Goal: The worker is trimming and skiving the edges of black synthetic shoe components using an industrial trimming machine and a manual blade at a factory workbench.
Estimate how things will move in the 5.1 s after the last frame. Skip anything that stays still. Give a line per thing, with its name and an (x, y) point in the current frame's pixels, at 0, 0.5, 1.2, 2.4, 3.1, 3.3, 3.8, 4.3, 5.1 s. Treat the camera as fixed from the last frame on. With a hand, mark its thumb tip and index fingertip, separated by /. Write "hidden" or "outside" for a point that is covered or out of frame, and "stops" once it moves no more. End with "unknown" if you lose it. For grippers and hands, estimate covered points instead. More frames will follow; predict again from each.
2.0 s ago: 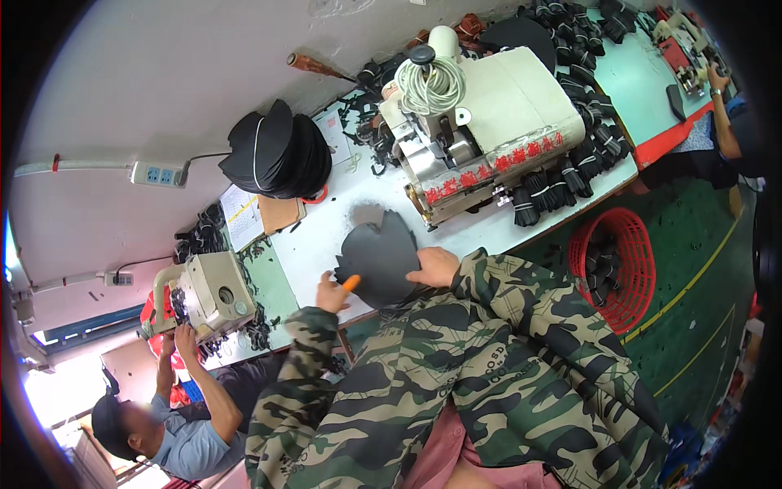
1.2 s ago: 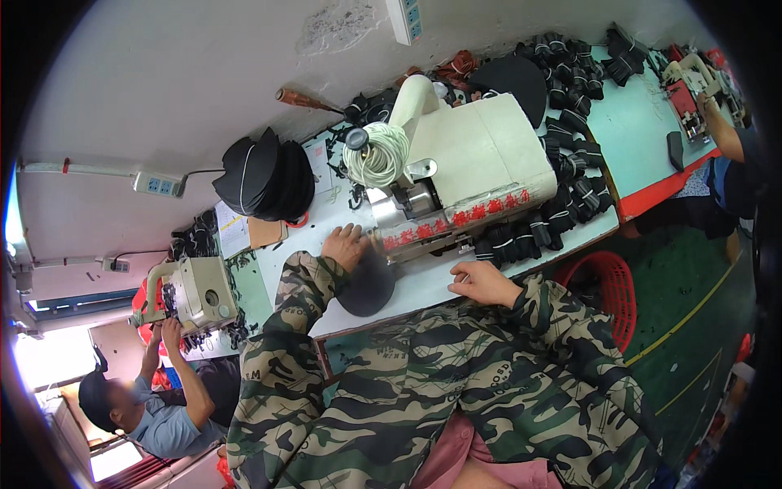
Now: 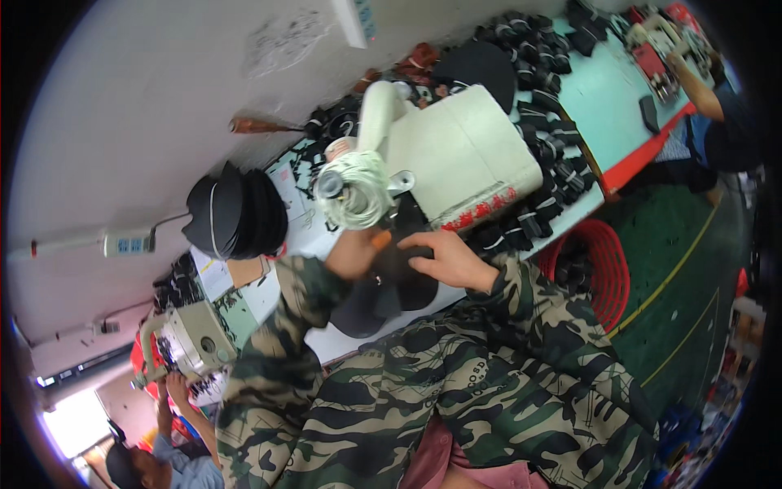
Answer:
black notched shoe piece: (404, 259) (420, 236) (479, 155) (479, 155) (479, 155) (479, 155) hidden hidden hidden
black notched shoe piece: (360, 311) (360, 311) (360, 302) (375, 278) (412, 232) (456, 204) (478, 155) stops
black notched shoe piece: hidden hidden hidden hidden (366, 306) (366, 306) (349, 302) (347, 295) (370, 275)
left hand: (389, 230)/(390, 232) (370, 236)/(376, 237) (345, 279)/(341, 263) (382, 223)/(385, 220) (373, 234)/(377, 239) (375, 239)/(381, 244) (330, 278)/(330, 265) (323, 278)/(324, 274) (360, 231)/(369, 241)
right hand: (415, 263)/(404, 243) (443, 248)/(432, 222) (441, 293)/(431, 283) (403, 269)/(392, 253) (437, 241)/(427, 220) (490, 215)/(473, 195) (438, 282)/(428, 268) (443, 303)/(428, 296) (394, 281)/(380, 260)

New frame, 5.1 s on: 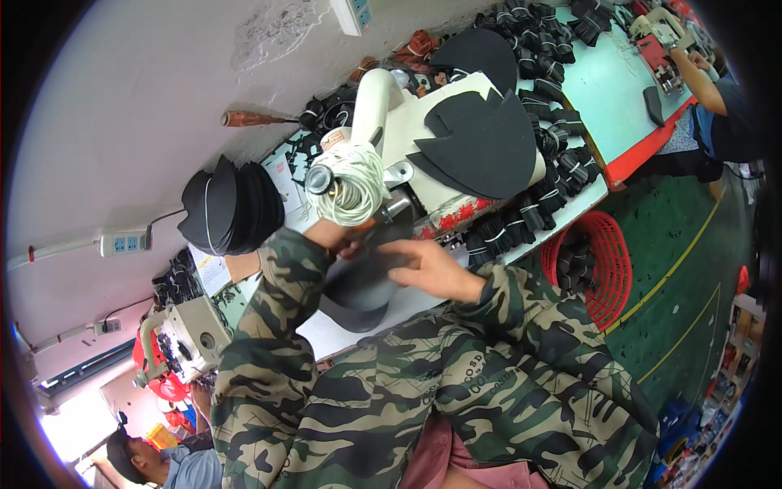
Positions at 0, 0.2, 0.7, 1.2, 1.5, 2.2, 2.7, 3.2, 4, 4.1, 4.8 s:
black notched shoe piece: (369, 269) (421, 247) (414, 221) (493, 140) (493, 140) (493, 140) (493, 140) (493, 140) hidden hidden hidden
black notched shoe piece: hidden (364, 302) (364, 302) (360, 295) (371, 305) (364, 273) (446, 223) (437, 208) (496, 137) stops
black notched shoe piece: hidden hidden hidden hidden hidden hidden (368, 302) (368, 302) (369, 307) (407, 303) (348, 277)
left hand: (360, 223)/(369, 233) (386, 234)/(389, 232) (368, 227)/(373, 235) (343, 279)/(338, 260) (371, 312)/(371, 303) (366, 219)/(367, 235) (385, 245)/(396, 238) (378, 221)/(378, 231) (369, 319)/(372, 310) (389, 316)/(387, 307) (346, 229)/(350, 245)
right hand: (394, 275)/(379, 253) (445, 248)/(429, 241) (434, 231)/(421, 209) (479, 204)/(469, 196) (439, 303)/(422, 296) (393, 272)/(382, 248) (485, 231)/(475, 213) (465, 211)/(457, 188) (448, 294)/(431, 286) (450, 310)/(428, 308) (370, 293)/(354, 264)

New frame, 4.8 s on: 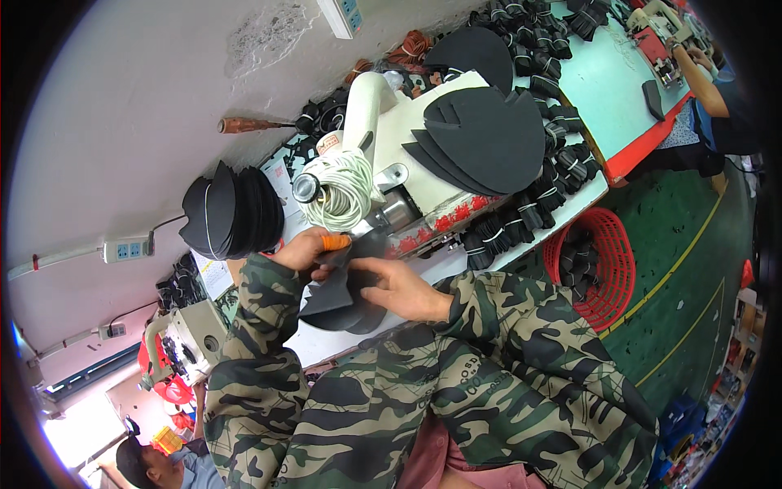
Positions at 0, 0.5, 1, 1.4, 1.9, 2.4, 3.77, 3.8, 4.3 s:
black notched shoe piece: (345, 281) (441, 235) (421, 215) (452, 196) (488, 140) stops
black notched shoe piece: hidden hidden (364, 305) (364, 305) (359, 299) (370, 302) (413, 227) (412, 225) (526, 89)
left hand: (341, 233)/(346, 249) (385, 265)/(397, 256) (371, 228)/(376, 242) (360, 238)/(372, 242) (343, 275)/(339, 261) (356, 266)/(364, 270) (367, 237)/(371, 250) (367, 235)/(369, 250) (342, 275)/(339, 261)
right hand: (366, 296)/(350, 268) (485, 238)/(471, 228) (461, 214)/(448, 194) (493, 194)/(479, 162) (444, 254)/(435, 238) (391, 290)/(378, 273) (443, 224)/(432, 205) (439, 222)/(428, 203) (534, 148)/(515, 125)

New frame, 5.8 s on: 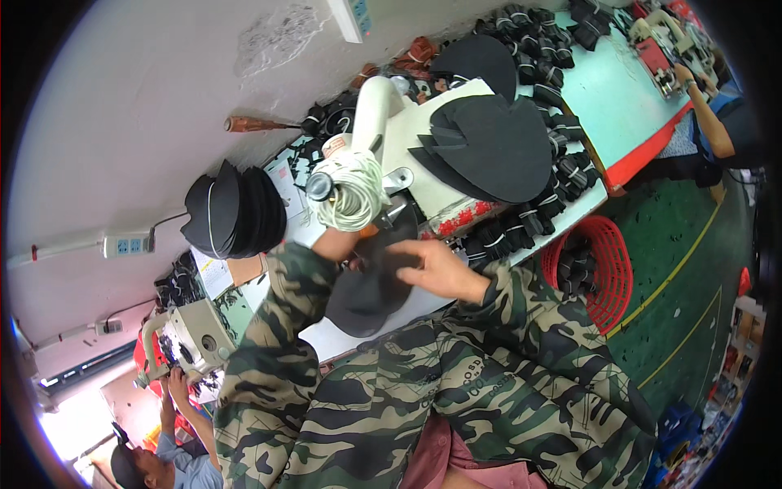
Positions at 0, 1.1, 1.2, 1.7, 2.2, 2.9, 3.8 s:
black notched shoe piece: (373, 274) (406, 236) (418, 219) (490, 137) (488, 146) stops
black notched shoe piece: hidden (364, 307) (364, 307) (361, 302) (373, 312) (350, 286) (417, 223)
left hand: (369, 219)/(377, 229) (366, 232)/(370, 246) (375, 227)/(379, 243) (346, 284)/(342, 262) (376, 325)/(377, 317) (348, 230)/(354, 242) (367, 235)/(374, 233)
right hand: (404, 271)/(389, 249) (437, 231)/(420, 210) (448, 212)/(433, 189) (521, 173)/(511, 149) (439, 306)/(421, 298) (370, 287)/(359, 258) (434, 225)/(425, 197)

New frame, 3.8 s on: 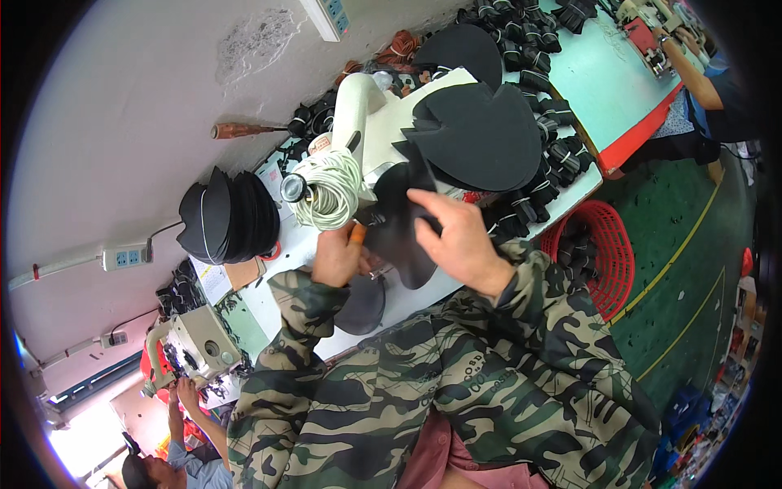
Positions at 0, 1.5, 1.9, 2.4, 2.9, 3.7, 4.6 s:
black notched shoe piece: (407, 218) (475, 137) (475, 137) (475, 137) (475, 137) (475, 137) hidden
black notched shoe piece: (359, 304) (342, 289) (410, 247) (417, 234) (412, 225) (517, 95) (476, 138)
black notched shoe piece: hidden hidden (362, 306) (362, 306) (362, 306) (351, 299) (375, 295)
left hand: (359, 232)/(367, 229) (336, 239)/(344, 254) (374, 234)/(373, 235) (365, 241)/(374, 247) (366, 247)/(370, 248) (333, 275)/(328, 257) (358, 275)/(364, 280)
right hand: (424, 219)/(415, 191) (366, 287)/(349, 266) (420, 241)/(408, 230) (439, 247)/(428, 223) (440, 234)/(427, 216) (571, 141)/(570, 87) (401, 276)/(390, 262)

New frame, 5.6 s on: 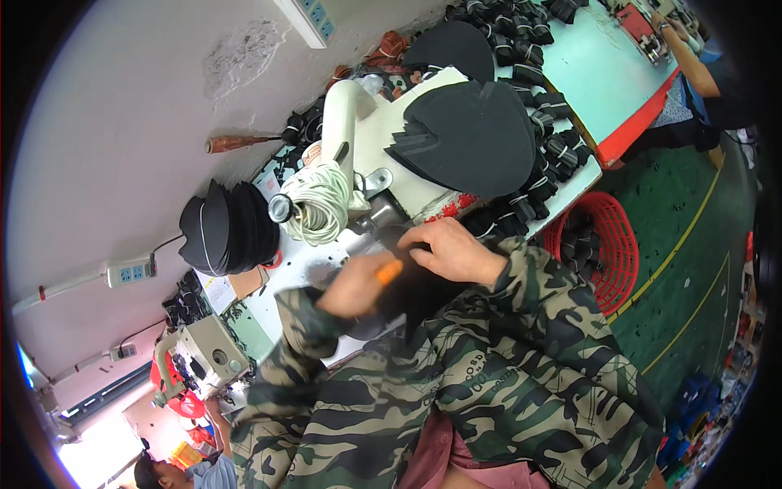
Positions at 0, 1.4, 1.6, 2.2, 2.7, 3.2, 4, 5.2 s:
black notched shoe piece: (422, 279) (474, 137) (474, 137) (474, 137) (474, 137) (474, 137) (474, 137) hidden
black notched shoe piece: (365, 324) (364, 310) (368, 310) (365, 306) (338, 299) (406, 243) (396, 234) (480, 131)
left hand: (393, 266)/(393, 268) (349, 296)/(344, 278) (351, 300)/(346, 293) (346, 271)/(357, 275) (331, 249)/(343, 261) (372, 249)/(377, 239) (360, 237)/(362, 244) (353, 300)/(348, 286)
right hand: (418, 247)/(409, 234) (427, 280)/(417, 263) (436, 293)/(427, 282) (390, 281)/(374, 248) (360, 295)/(349, 266) (444, 232)/(427, 224) (409, 247)/(397, 217) outside/(573, 488)

